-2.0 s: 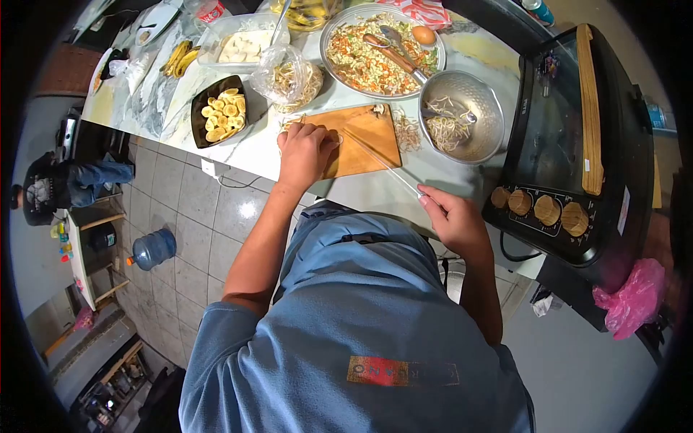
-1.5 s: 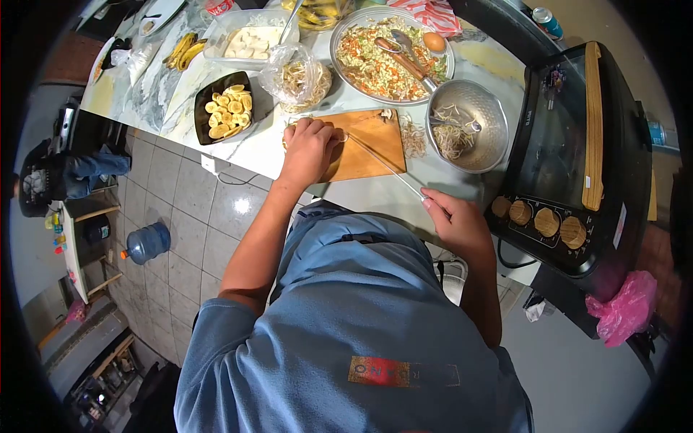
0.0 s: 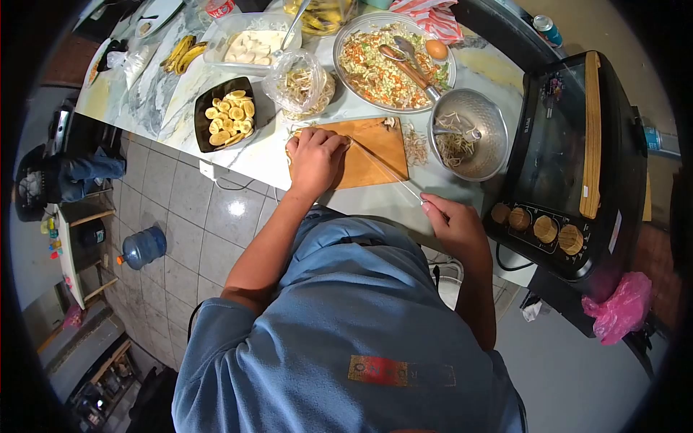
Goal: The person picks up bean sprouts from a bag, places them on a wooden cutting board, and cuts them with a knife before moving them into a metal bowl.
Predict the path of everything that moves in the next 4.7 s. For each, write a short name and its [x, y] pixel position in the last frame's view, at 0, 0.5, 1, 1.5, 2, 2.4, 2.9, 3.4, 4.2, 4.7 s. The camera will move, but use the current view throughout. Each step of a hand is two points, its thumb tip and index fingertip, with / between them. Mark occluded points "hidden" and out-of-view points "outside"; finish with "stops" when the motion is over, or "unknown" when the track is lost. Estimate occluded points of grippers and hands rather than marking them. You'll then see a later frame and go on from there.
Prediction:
long kitchen knife: [397, 178] [398, 181] [430, 195] [449, 222] [430, 205] [411, 193] [408, 196] [408, 202] [405, 196] [402, 193]
pale bean sprout: [348, 144] [348, 142] [359, 143] [462, 132] hidden hidden hidden hidden hidden hidden
pale bean sprout: hidden hidden hidden hidden hidden hidden [301, 129] [305, 128] [359, 152] [362, 153]
left hand: [345, 149]/[343, 144] [345, 149]/[344, 143] [356, 147]/[353, 140] [453, 138]/[451, 136] [373, 131]/[367, 129] [296, 136]/[287, 127] [296, 130]/[291, 130] [296, 130]/[292, 132] [360, 158]/[354, 151] [360, 156]/[353, 150]
right hand: [426, 206]/[426, 197] [425, 211]/[422, 204] [445, 231]/[445, 223] [450, 265]/[450, 256] [442, 250]/[442, 239] [433, 233]/[432, 221] [428, 236]/[429, 224] [427, 244]/[428, 231] [424, 240]/[422, 228] [422, 235]/[421, 224]

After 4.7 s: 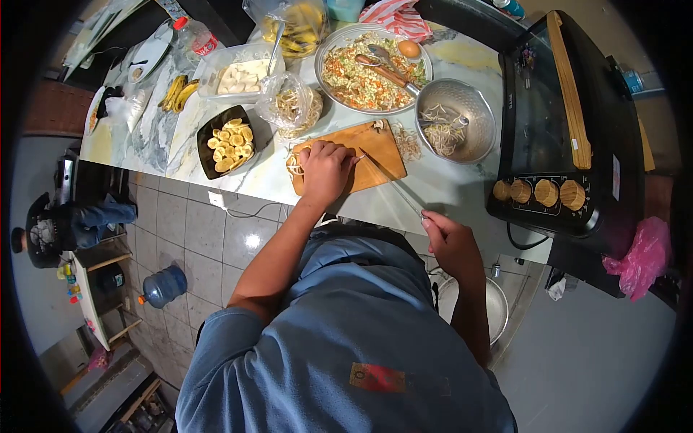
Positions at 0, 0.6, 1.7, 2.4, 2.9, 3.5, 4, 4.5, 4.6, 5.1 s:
long kitchen knife: [401, 187] [401, 187] [438, 198] [409, 183] [406, 182] [405, 180] [411, 182] [404, 186] stops
pale bean sprout: [357, 158] [357, 157] [427, 109] hidden hidden hidden hidden hidden hidden hidden
pale bean sprout: hidden hidden hidden hidden [300, 151] [315, 145] [352, 145] stops
left hand: [356, 161]/[349, 156] [355, 159]/[350, 157] [425, 106]/[419, 102] [292, 153]/[290, 145] [296, 159]/[293, 153] [314, 151]/[309, 146] [351, 155]/[348, 150] stops
right hand: [426, 223]/[425, 214] [422, 223]/[423, 214] [454, 236]/[453, 227] [433, 213]/[431, 204] [433, 211]/[432, 199] [434, 211]/[432, 201] [439, 215]/[437, 202] [428, 215]/[425, 207] stops

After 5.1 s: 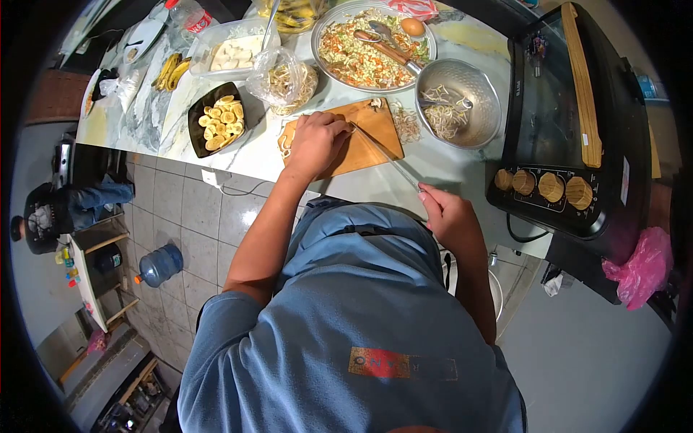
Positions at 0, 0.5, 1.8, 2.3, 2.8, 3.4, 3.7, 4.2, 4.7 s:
long kitchen knife: [396, 165] [428, 169] [446, 193] [433, 182] [427, 176] [419, 160] [410, 160] [406, 160] [403, 158]
pale bean sprout: [350, 128] [353, 128] [442, 100] hidden hidden hidden hidden hidden hidden
left hand: [347, 135]/[346, 132] [348, 136]/[346, 129] [434, 101]/[435, 84] [343, 123]/[349, 113] [332, 135]/[331, 132] [352, 124]/[348, 120] [350, 127]/[346, 121] [341, 131]/[341, 125] [339, 132]/[340, 127]
right hand: [422, 196]/[422, 190] [442, 202]/[442, 193] [457, 241]/[456, 227] [453, 216]/[449, 206] [452, 210]/[448, 197] [445, 196]/[443, 185] [435, 191]/[434, 179] [432, 192]/[431, 180] [428, 189]/[427, 178]

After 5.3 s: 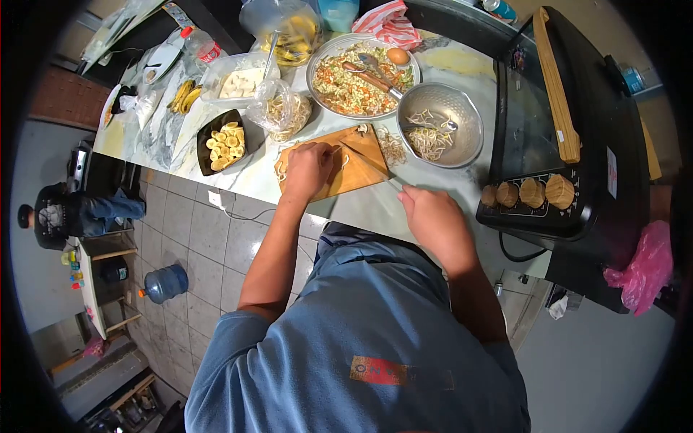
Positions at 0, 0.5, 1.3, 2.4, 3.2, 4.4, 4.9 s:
long kitchen knife: [382, 174] [419, 183] [425, 199] [414, 187] [391, 189] [425, 192] [415, 184]
pale bean sprout: [345, 160] [345, 160] [345, 160] [351, 166] [349, 160] [418, 117] hidden
left hand: [328, 157]/[328, 151] [330, 150]/[328, 144] [348, 141]/[352, 133] [345, 164]/[341, 161] [346, 162]/[338, 159] [409, 114]/[404, 112] [325, 133]/[320, 132]
right hand: [402, 193]/[407, 198] [435, 216]/[438, 210] [445, 235]/[445, 227] [435, 218]/[437, 208] [418, 215]/[417, 207] [444, 228]/[442, 222] [434, 221]/[434, 212]

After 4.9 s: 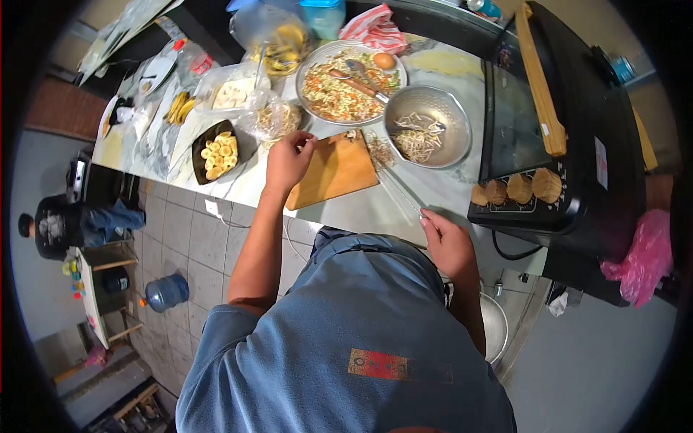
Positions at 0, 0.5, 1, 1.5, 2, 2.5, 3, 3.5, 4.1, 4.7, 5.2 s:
long kitchen knife: [403, 186] [393, 190] [396, 194] [401, 197] [382, 194] [379, 194] [376, 193] [414, 190] [414, 204] [384, 190] [390, 188]
pale bean sprout: hidden [261, 165] [268, 165] [321, 159] [337, 164] [337, 164] [337, 163] [338, 158] [403, 127] hidden hidden
left hand: [313, 140]/[310, 139] [259, 168]/[257, 163] [263, 169]/[260, 167] [317, 167]/[316, 163] [335, 172]/[330, 166] [333, 171]/[331, 169] [333, 171]/[331, 166] [332, 163]/[327, 159] [394, 131]/[390, 125] [268, 173]/[265, 167] [271, 171]/[266, 175]
right hand: [423, 222]/[423, 213] [413, 215]/[413, 207] [419, 222]/[420, 213] [421, 223]/[422, 213] [408, 224]/[408, 215] unknown

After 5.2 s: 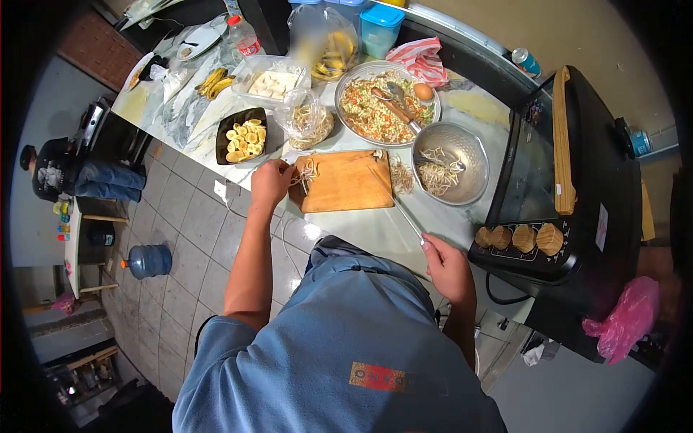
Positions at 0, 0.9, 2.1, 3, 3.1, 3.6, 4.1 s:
long kitchen knife: [405, 213] [415, 218] [392, 216] [410, 218] [422, 219] [430, 235] [415, 221]
pale bean sprout: [296, 170] [359, 175] [357, 178] [355, 178] [359, 177] [431, 158] hidden
left hand: [292, 170]/[286, 172] [352, 175]/[353, 176] [352, 177]/[345, 177] [352, 178]/[344, 181] [354, 174]/[346, 177] [425, 154]/[416, 157] [327, 151]/[326, 155]
right hand: [426, 245]/[425, 235] [432, 253]/[428, 242] [413, 246]/[413, 241] [421, 250]/[424, 243] [435, 249]/[436, 241] [440, 274]/[443, 263] [431, 252]/[431, 251]

